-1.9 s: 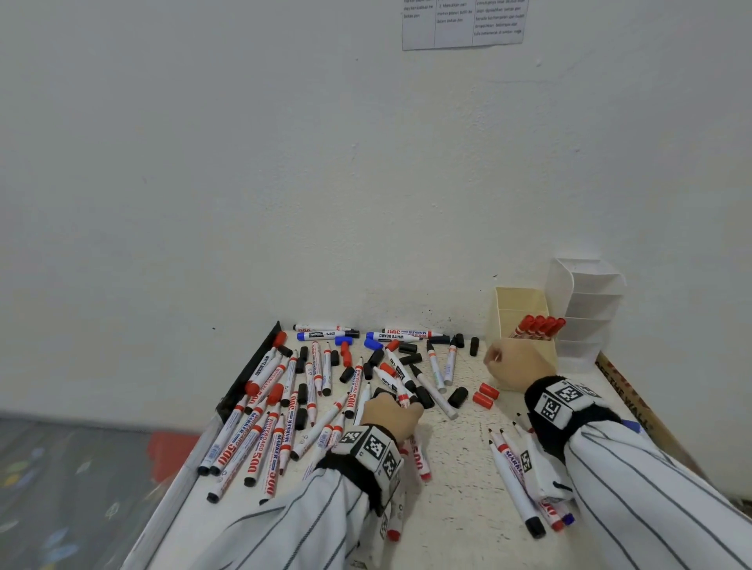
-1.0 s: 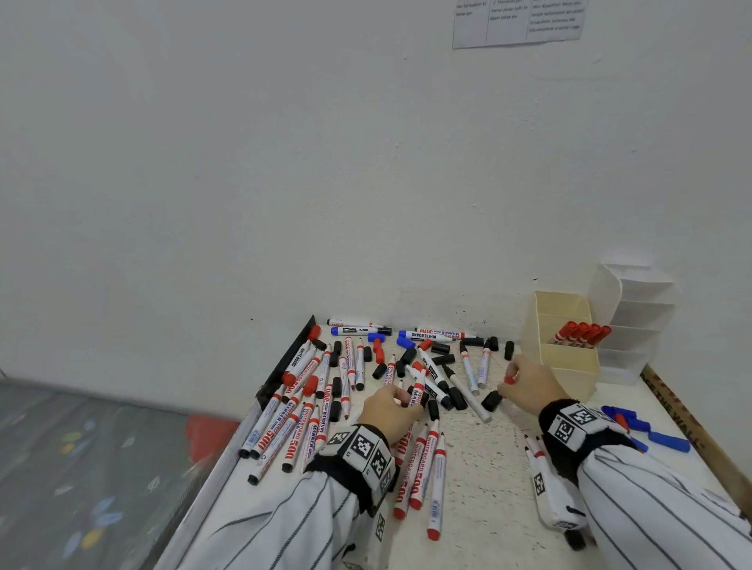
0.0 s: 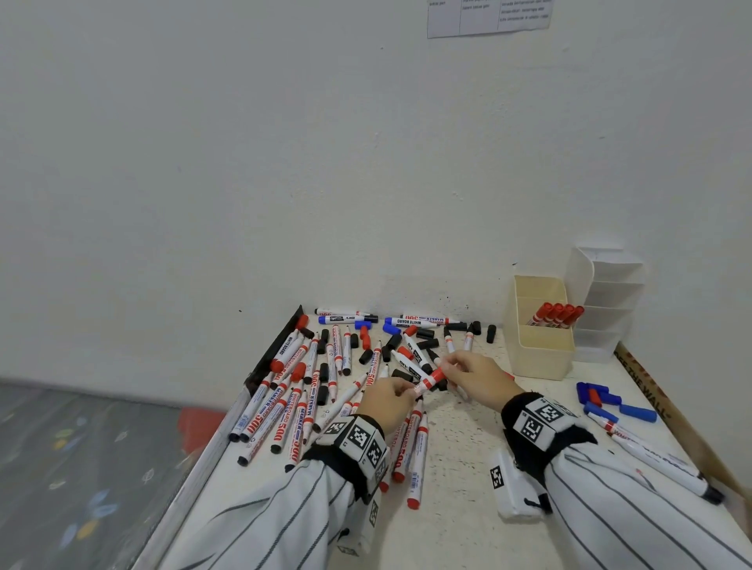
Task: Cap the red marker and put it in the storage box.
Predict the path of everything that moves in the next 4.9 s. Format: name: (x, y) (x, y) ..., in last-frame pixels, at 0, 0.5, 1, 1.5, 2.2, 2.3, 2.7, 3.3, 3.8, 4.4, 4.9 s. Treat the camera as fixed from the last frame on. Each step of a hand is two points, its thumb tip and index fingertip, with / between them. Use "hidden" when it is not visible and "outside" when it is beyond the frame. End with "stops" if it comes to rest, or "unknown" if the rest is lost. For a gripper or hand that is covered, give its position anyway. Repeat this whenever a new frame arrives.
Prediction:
red marker: (421, 388) (435, 383) (440, 379) (458, 362) (536, 309) (535, 310) (530, 317) stops
red marker cap: (438, 375) (444, 374) (447, 372) (482, 334) (551, 292) (549, 296) (541, 308) stops
red marker: (418, 464) (418, 464) (418, 464) (418, 464) (430, 441) (435, 435) (439, 425) (438, 419) (413, 405) (392, 411) (395, 377)
red marker cap: (505, 375) (505, 375) (505, 375) (505, 375) (505, 375) (505, 375) (505, 375) (505, 375) (505, 375) (503, 382) (482, 372)
left hand: (414, 385)/(422, 390) (436, 377)/(439, 395) (446, 369)/(443, 401) (439, 413)/(420, 398) (437, 413)/(413, 408) (436, 408)/(419, 413) (433, 392)/(426, 399) (436, 381)/(427, 393) (415, 376)/(408, 383) (395, 382)/(385, 384) (396, 376)/(394, 382)
right hand: (440, 361)/(438, 372) (445, 351)/(448, 383) (440, 349)/(448, 375) (478, 318)/(481, 335) (552, 291)/(549, 286) (549, 297)/(547, 287) (542, 308)/(542, 306) (551, 314)/(539, 303) (518, 325)/(510, 324) (508, 390)/(497, 377) (505, 352)/(501, 349)

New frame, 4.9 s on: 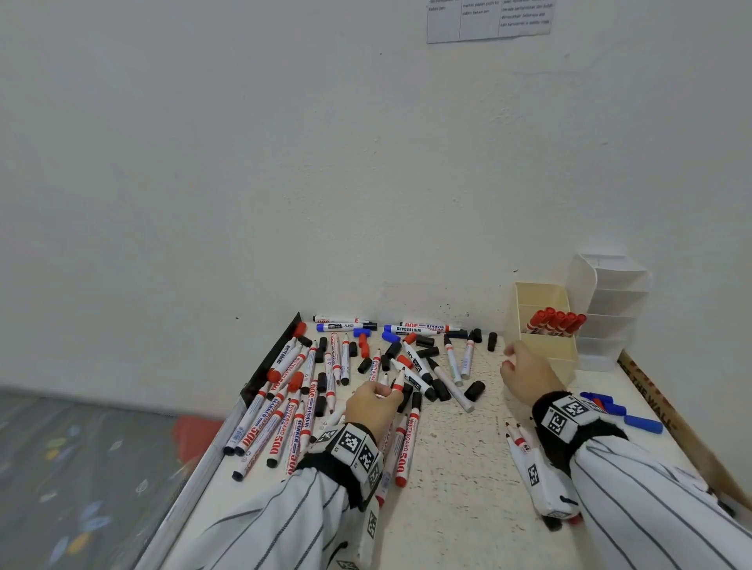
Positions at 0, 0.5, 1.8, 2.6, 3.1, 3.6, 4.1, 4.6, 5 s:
red marker: (395, 390) (426, 397) (462, 406) (524, 386) (557, 324) (541, 302) (534, 307) (525, 321) (525, 322)
red marker cap: (483, 383) (458, 372) (466, 393) (554, 348) (593, 303) (567, 283) (548, 289) (530, 308) (524, 312)
black marker: (550, 521) (550, 521) (550, 521) (550, 521) (555, 481) (487, 413) (463, 404) (444, 396) (439, 395)
left hand: (396, 387)/(393, 393) (422, 394)/(423, 393) (457, 392)/(467, 417) (504, 430)/(488, 427) (529, 451)/(517, 463) (483, 401)/(467, 403) (459, 392)/(456, 399) (442, 388)/(436, 391) (441, 383)/(430, 384)
right hand: (506, 362)/(502, 358) (460, 373)/(453, 363) (463, 365)/(463, 399) (548, 329)/(551, 355) (584, 295)/(577, 300) (562, 281)/(558, 275) (544, 287)/(543, 279) (539, 311)/(528, 311) (521, 318)/(514, 303)

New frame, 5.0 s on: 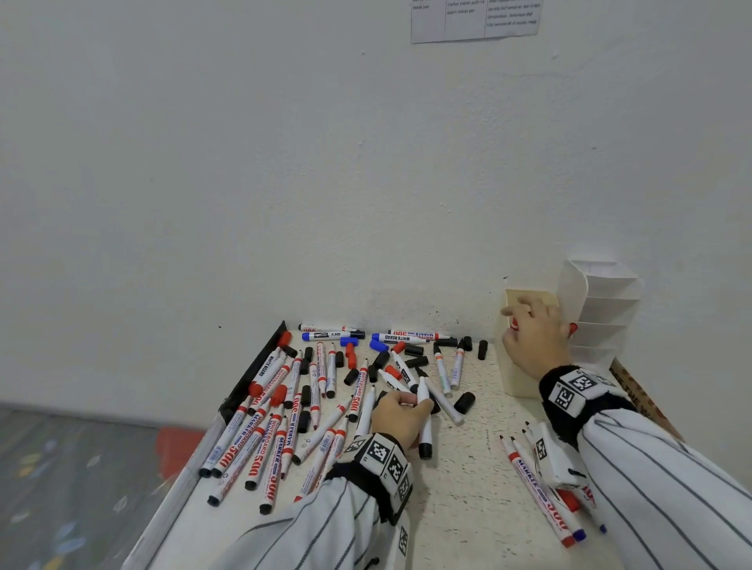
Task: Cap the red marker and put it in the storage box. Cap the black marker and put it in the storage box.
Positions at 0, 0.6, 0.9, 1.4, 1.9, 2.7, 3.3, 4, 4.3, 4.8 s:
black marker: (424, 417) (418, 420) (420, 415) (427, 409) (446, 417) (453, 424) (466, 420) (461, 426) (466, 423) (474, 417)
black marker cap: (464, 403) (465, 406) (478, 409) (462, 393) (485, 373) (475, 406) (479, 408) (482, 414) (489, 411) (491, 403)
left hand: (429, 397)/(418, 397) (424, 400)/(413, 401) (429, 404)/(417, 404) (436, 424)/(423, 406) (453, 433)/(442, 409) (462, 422)/(457, 409) (473, 409)/(473, 435) (478, 420)/(484, 421) (480, 410)/(473, 436) (487, 408)/(472, 440)
right hand: (512, 328)/(505, 312) (466, 409)/(458, 401) (477, 405)/(471, 388) (465, 388)/(472, 388) (481, 375)/(478, 359) (460, 383)/(473, 403) (481, 387)/(486, 407) (480, 390)/(481, 417) (490, 390)/(492, 411) (491, 378)/(500, 402)

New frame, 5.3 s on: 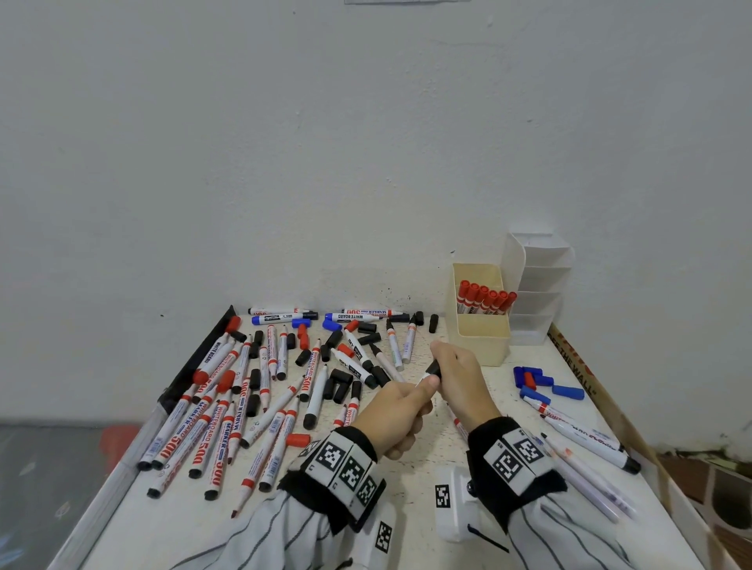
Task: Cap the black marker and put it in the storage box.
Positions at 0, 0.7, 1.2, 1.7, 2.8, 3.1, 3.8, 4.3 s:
black marker: (424, 380) (419, 387) (423, 373) (422, 375) (415, 390) (426, 397) (428, 398) (412, 371)
black marker cap: (434, 369) (432, 377) (432, 364) (435, 365) (436, 387) (444, 389) (451, 392) (444, 347)
left hand: (434, 373)/(420, 410) (435, 382)/(410, 407) (432, 366)/(429, 343) (430, 366)/(434, 376) (423, 379)/(419, 401) (426, 378)/(426, 410) (445, 388)/(418, 418) (386, 359)/(396, 383)
right hand: (433, 347)/(438, 364) (434, 360)/(439, 381) (436, 335)/(439, 369) (433, 333)/(434, 355) (441, 370)/(444, 386) (447, 371)/(445, 387) (455, 374)/(458, 395) (417, 341)/(434, 354)

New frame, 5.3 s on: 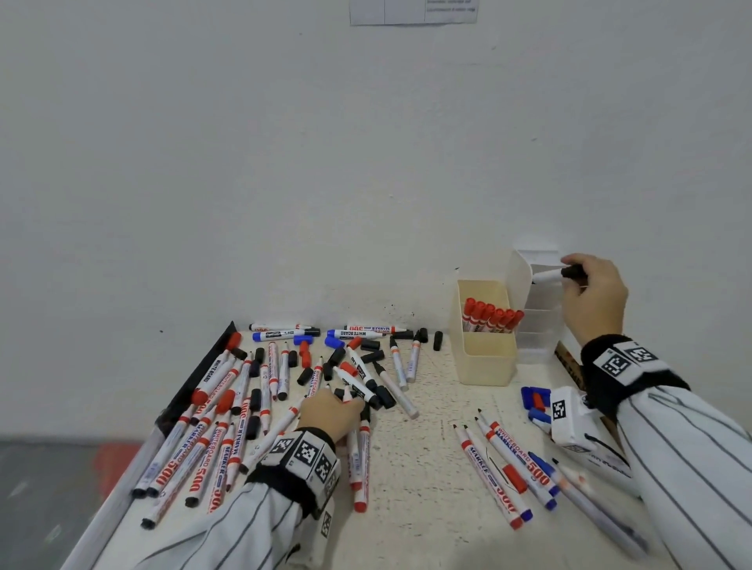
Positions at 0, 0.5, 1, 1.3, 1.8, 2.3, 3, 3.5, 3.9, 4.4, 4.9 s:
black marker: (548, 276) (530, 281) hidden hidden hidden hidden hidden hidden hidden hidden hidden
black marker cap: (573, 271) (545, 277) stops
red marker: (354, 452) (363, 438) (354, 431) (322, 420) (291, 444) (326, 416) (347, 430) (371, 431) (382, 429) (395, 422) (456, 325)
red marker cap: (298, 469) (298, 469) (298, 469) (298, 469) (333, 483) (352, 396) (359, 419) (382, 426) (388, 425) (406, 410) (495, 300)
left hand: (359, 398)/(348, 414) (363, 391)/(354, 401) (355, 387)/(348, 398) (323, 376)/(318, 383) (295, 404)/(289, 403) (321, 419)/(327, 420) (344, 432)/(351, 426) (375, 430)/(372, 450) (384, 420)/(391, 450) (386, 404)/(397, 437) (368, 442)/(352, 442)
right hand: (579, 282)/(567, 264) (554, 285)/(543, 272) (543, 286)/(551, 259) (450, 300)/(438, 301) (338, 488)/(328, 471) (355, 390)/(355, 378) (369, 408)/(359, 400) (381, 382)/(394, 422) (384, 383)/(398, 420) (400, 376)/(411, 404) (488, 291)/(484, 293)

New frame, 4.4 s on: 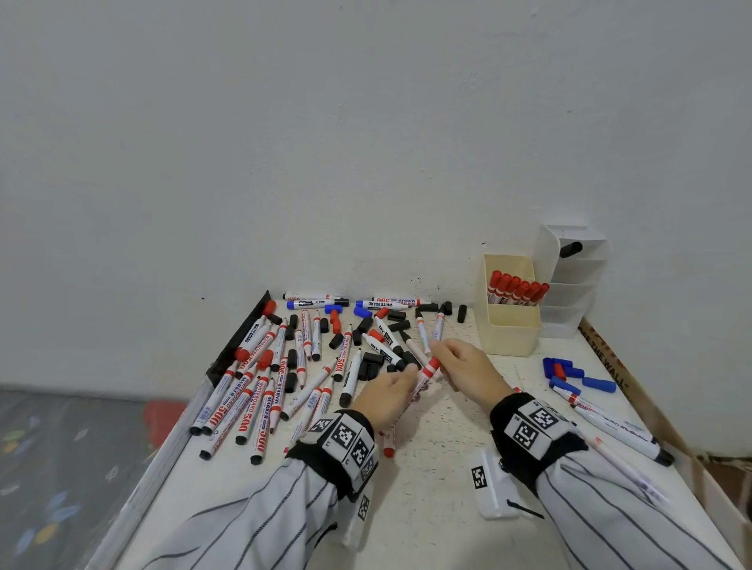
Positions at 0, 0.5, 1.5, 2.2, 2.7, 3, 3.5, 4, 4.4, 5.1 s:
red marker: (423, 378) (483, 293) (506, 285) hidden hidden hidden hidden hidden hidden hidden
red marker cap: (436, 362) (523, 266) (514, 269) hidden hidden hidden hidden hidden hidden hidden
red marker: (389, 442) (389, 442) (373, 398) (363, 396) (385, 412) (382, 416) (384, 421) (405, 427) (418, 422) (425, 404)
black marker cap: (345, 436) (345, 436) (345, 436) (345, 436) (345, 436) (438, 483) (474, 363) (507, 361) stops
red marker cap: (532, 434) (532, 434) (532, 434) (532, 434) hidden hidden hidden (537, 438) (524, 393) (466, 374)
left hand: (415, 361)/(424, 392) (396, 399)/(380, 399) (386, 385)/(377, 392) (373, 378)/(373, 393) (387, 384)/(383, 390) (383, 386)/(379, 387) (386, 392)/(385, 392) (406, 395)/(401, 396) (418, 396)/(417, 396) (420, 402)/(422, 397)
right hand: (428, 338)/(438, 363) (515, 259)/(511, 262) (509, 268)/(509, 265) (491, 290)/(503, 266) (445, 420)/(437, 404) (437, 501)/(419, 483) (470, 372)/(466, 350) (551, 450)/(521, 426) (513, 411)/(511, 387) (460, 379)/(453, 365)

